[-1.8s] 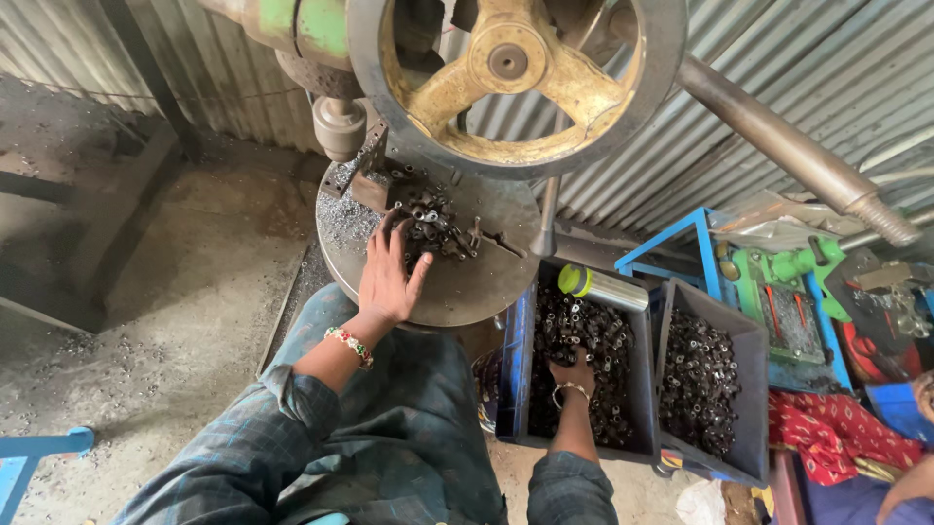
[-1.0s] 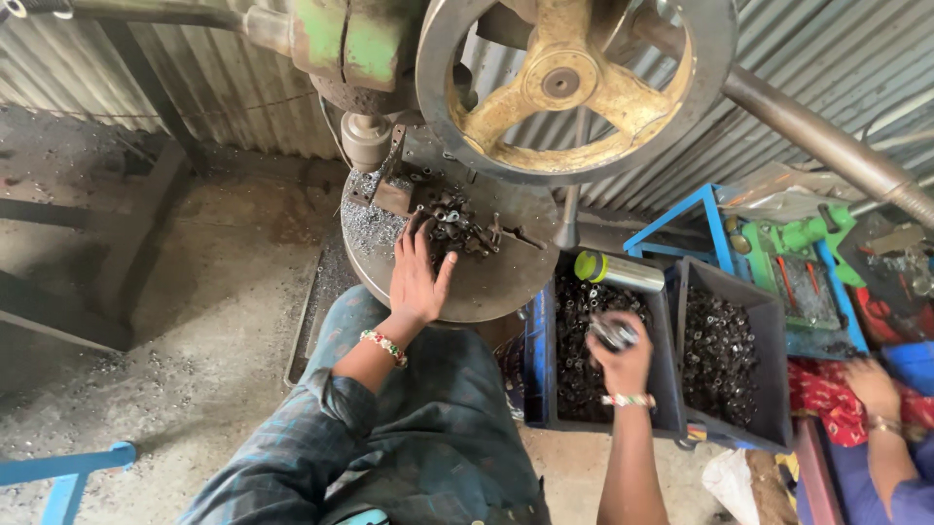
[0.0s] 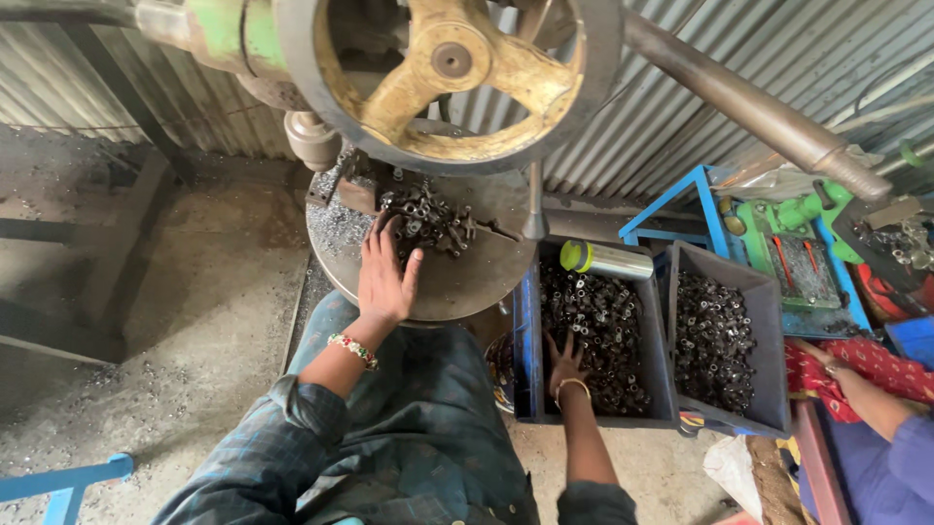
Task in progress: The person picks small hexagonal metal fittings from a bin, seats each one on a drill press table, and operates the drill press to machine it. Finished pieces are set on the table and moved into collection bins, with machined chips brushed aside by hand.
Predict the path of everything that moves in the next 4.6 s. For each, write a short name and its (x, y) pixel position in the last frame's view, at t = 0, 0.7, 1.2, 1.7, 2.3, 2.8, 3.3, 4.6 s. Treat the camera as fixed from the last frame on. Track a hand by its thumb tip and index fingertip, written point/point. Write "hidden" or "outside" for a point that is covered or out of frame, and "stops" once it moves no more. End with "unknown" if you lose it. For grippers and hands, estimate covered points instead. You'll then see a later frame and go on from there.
handful of dark metal fittings: hidden hidden hidden hidden (602, 356) (420, 205) hidden hidden
left hand: (420, 250)/(394, 214) (420, 249)/(392, 213) (422, 249)/(393, 215) (424, 249)/(394, 214) (464, 255)/(444, 189) (409, 217)/(398, 174) (430, 222)/(421, 189) (430, 222)/(420, 189)
right hand: (554, 378)/(541, 324) (559, 364)/(556, 329) (560, 366)/(559, 326) (562, 361)/(554, 333) (582, 359)/(596, 340) (418, 221)/(417, 179) (579, 316)/(623, 306) (544, 324)/(559, 294)

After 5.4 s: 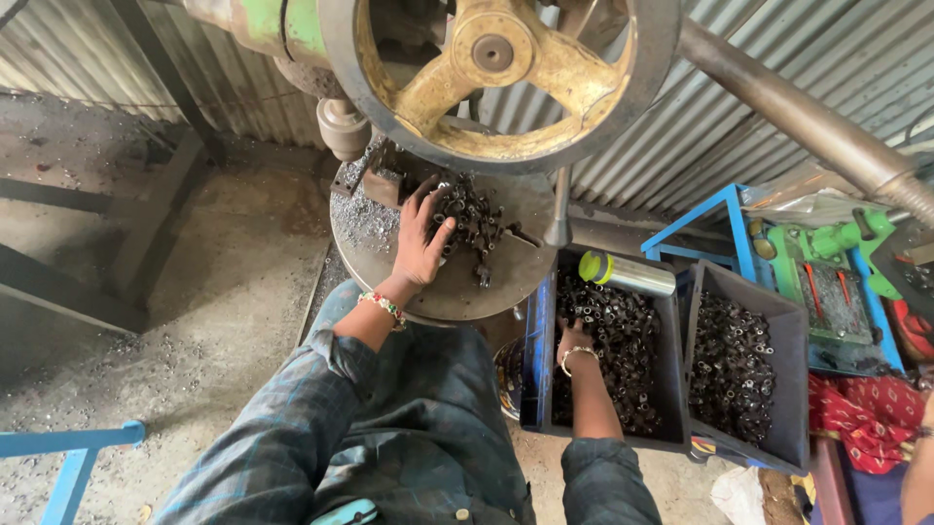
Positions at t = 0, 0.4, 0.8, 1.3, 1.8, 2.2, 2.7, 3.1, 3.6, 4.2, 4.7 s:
handful of dark metal fittings: hidden hidden (583, 351) (615, 363) (450, 194) hidden hidden hidden hidden hidden hidden
left hand: (454, 221)/(445, 186) (452, 221)/(445, 187) (454, 220)/(445, 186) (431, 212)/(437, 180) (424, 212)/(422, 171) (423, 211)/(426, 175) (427, 210)/(425, 176) (430, 211)/(428, 177) (432, 211)/(428, 177) (436, 210)/(431, 178) (423, 209)/(428, 176)
right hand: (560, 358)/(556, 308) (559, 373)/(557, 323) (567, 366)/(563, 328) (586, 360)/(612, 346) (438, 198)/(452, 168) (573, 309)/(580, 300) (564, 390)/(560, 335) (551, 401)/(554, 339) (566, 374)/(559, 338) (568, 375)/(552, 346) (568, 335)/(578, 311)

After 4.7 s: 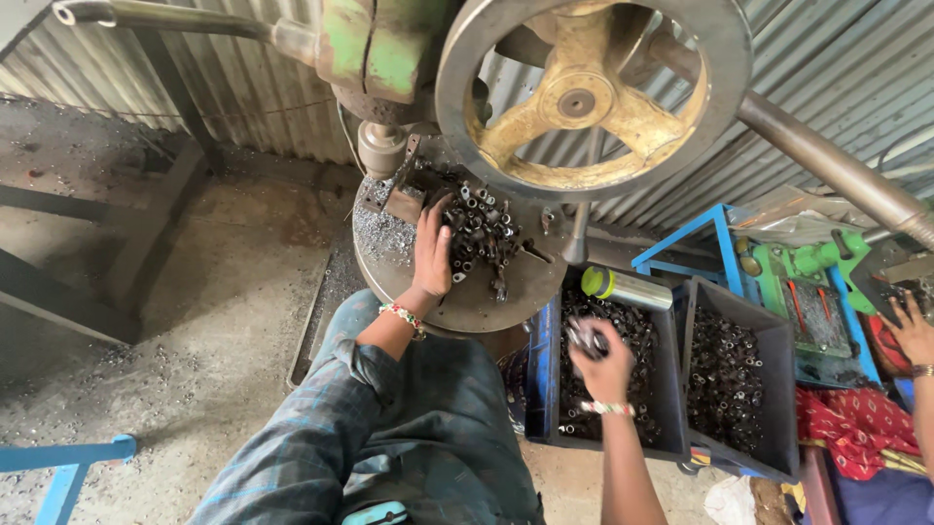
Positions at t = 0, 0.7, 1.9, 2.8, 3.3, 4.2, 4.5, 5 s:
steel drill press feed lever: (579, 229) hidden (585, 209) (587, 216) (587, 216) (587, 215) (587, 217) hidden
left hand: (444, 225)/(446, 194) (458, 229)/(432, 191) (11, 41)/outside (420, 254)/(406, 236) (417, 249)/(415, 236) (345, 179)/(341, 171) (356, 173)/(357, 166) (361, 176)/(366, 171)
right hand: (574, 348)/(584, 324) (514, 212)/(523, 195) (539, 219)/(583, 196) (543, 220)/(577, 214) (545, 220)/(581, 208) (544, 219)/(583, 202) (544, 221)/(582, 206) (551, 150)/(590, 134)

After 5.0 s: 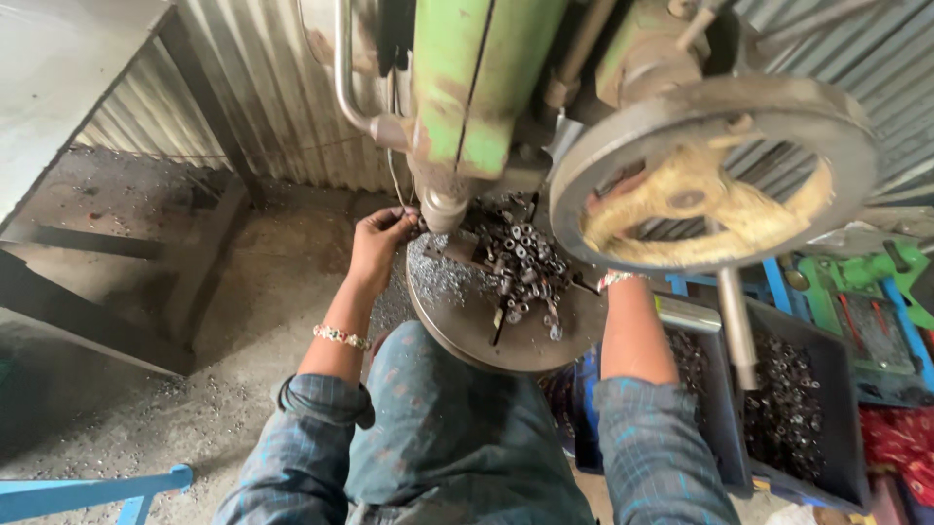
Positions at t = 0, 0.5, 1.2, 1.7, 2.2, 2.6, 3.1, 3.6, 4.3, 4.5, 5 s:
small hexagonal metal fitting: (416, 220) (379, 211) (398, 226) (409, 229) (419, 230) (418, 229) (400, 205) hidden hidden hidden hidden
small hexagonal metal fitting: hidden hidden hidden hidden hidden hidden hidden hidden (470, 268) (421, 279) (399, 236)
left hand: (411, 217)/(415, 212) (377, 200)/(381, 206) (390, 216)/(393, 225) (399, 210)/(400, 221) (418, 209)/(415, 221) (420, 207)/(419, 218) (376, 184)/(379, 203) (452, 299)/(455, 289) (475, 282)/(472, 263) (437, 275)/(427, 267) (404, 236)/(397, 224)
right hand: (593, 181)/(634, 165) (589, 261)/(630, 252) (591, 277)/(642, 261) (588, 273)/(636, 262) (584, 243)/(621, 229) (609, 174)/(646, 166) (598, 288)/(643, 273) (593, 270)/(646, 253) (594, 268)/(635, 259) (594, 268)/(637, 258) (597, 268)/(642, 256)

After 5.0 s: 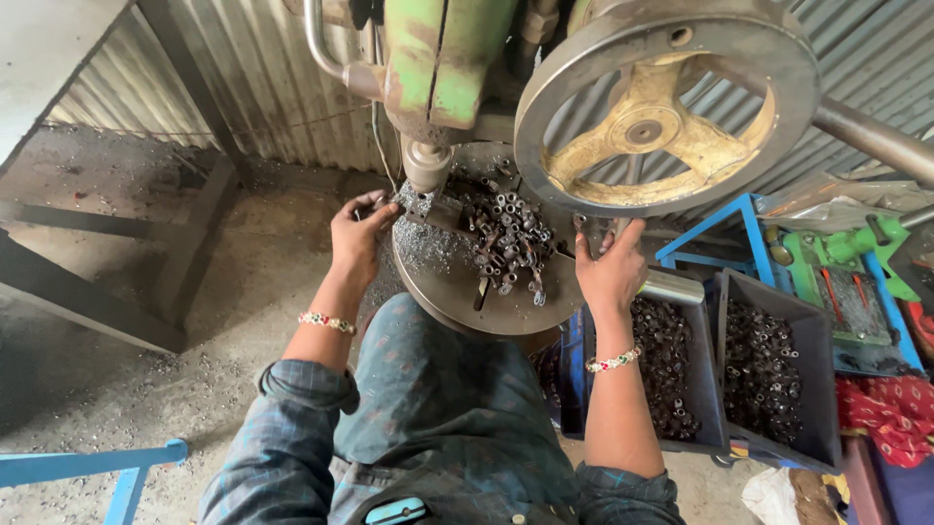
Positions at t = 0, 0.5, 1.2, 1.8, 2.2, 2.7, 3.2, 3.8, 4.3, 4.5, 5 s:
small hexagonal metal fitting: (385, 206) (397, 186) (399, 190) (389, 188) (400, 191) (404, 186) (391, 191) hidden hidden hidden hidden
small hexagonal metal fitting: hidden hidden hidden hidden hidden hidden hidden hidden (479, 263) (409, 247) (396, 191)
left hand: (390, 206)/(383, 194) (399, 197)/(397, 180) (400, 189)/(403, 189) (375, 176)/(376, 197) (402, 178)/(402, 192) (404, 178)/(410, 187) (381, 173)/(382, 188) (340, 215)/(343, 215) (466, 285)/(485, 270) (423, 252)/(417, 236) (394, 193)/(396, 186)
right hand: (581, 236)/(624, 223) (579, 237)/(624, 225) (592, 133)/(630, 122) (575, 253)/(623, 237) (571, 241)/(611, 228) (587, 142)/(634, 126) (586, 262)/(628, 251) (578, 244)/(623, 234) stops

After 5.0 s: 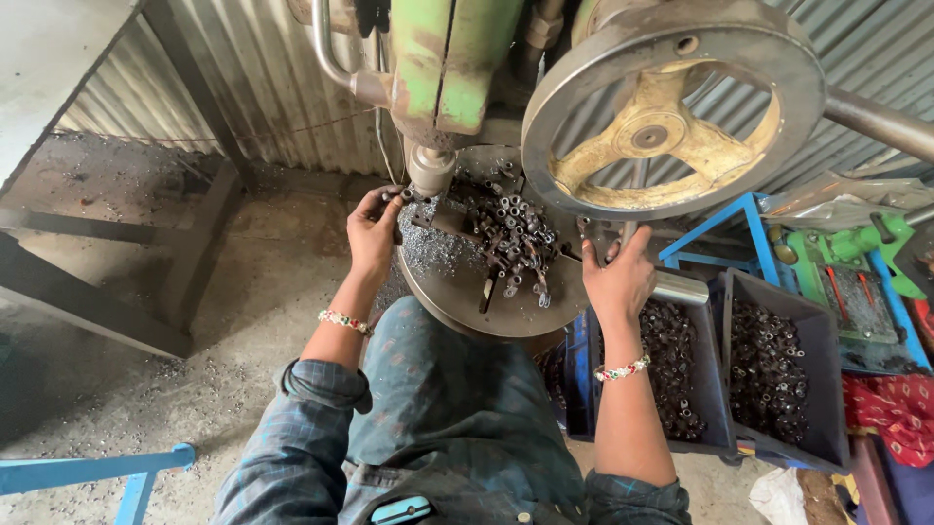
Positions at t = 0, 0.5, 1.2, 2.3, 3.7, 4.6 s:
small hexagonal metal fitting: (400, 195) (405, 197) (378, 181) (408, 197) hidden hidden
small hexagonal metal fitting: hidden hidden hidden hidden (503, 238) (398, 192)
left hand: (399, 198)/(400, 190) (403, 194)/(410, 198) (371, 175)/(375, 182) (406, 184)/(409, 197) (504, 264)/(507, 258) (401, 192)/(397, 187)
right hand: (586, 243)/(629, 235) (578, 175)/(605, 147) (582, 248)/(625, 232) (569, 206)/(601, 183) (592, 255)/(629, 247) (593, 253)/(631, 247)

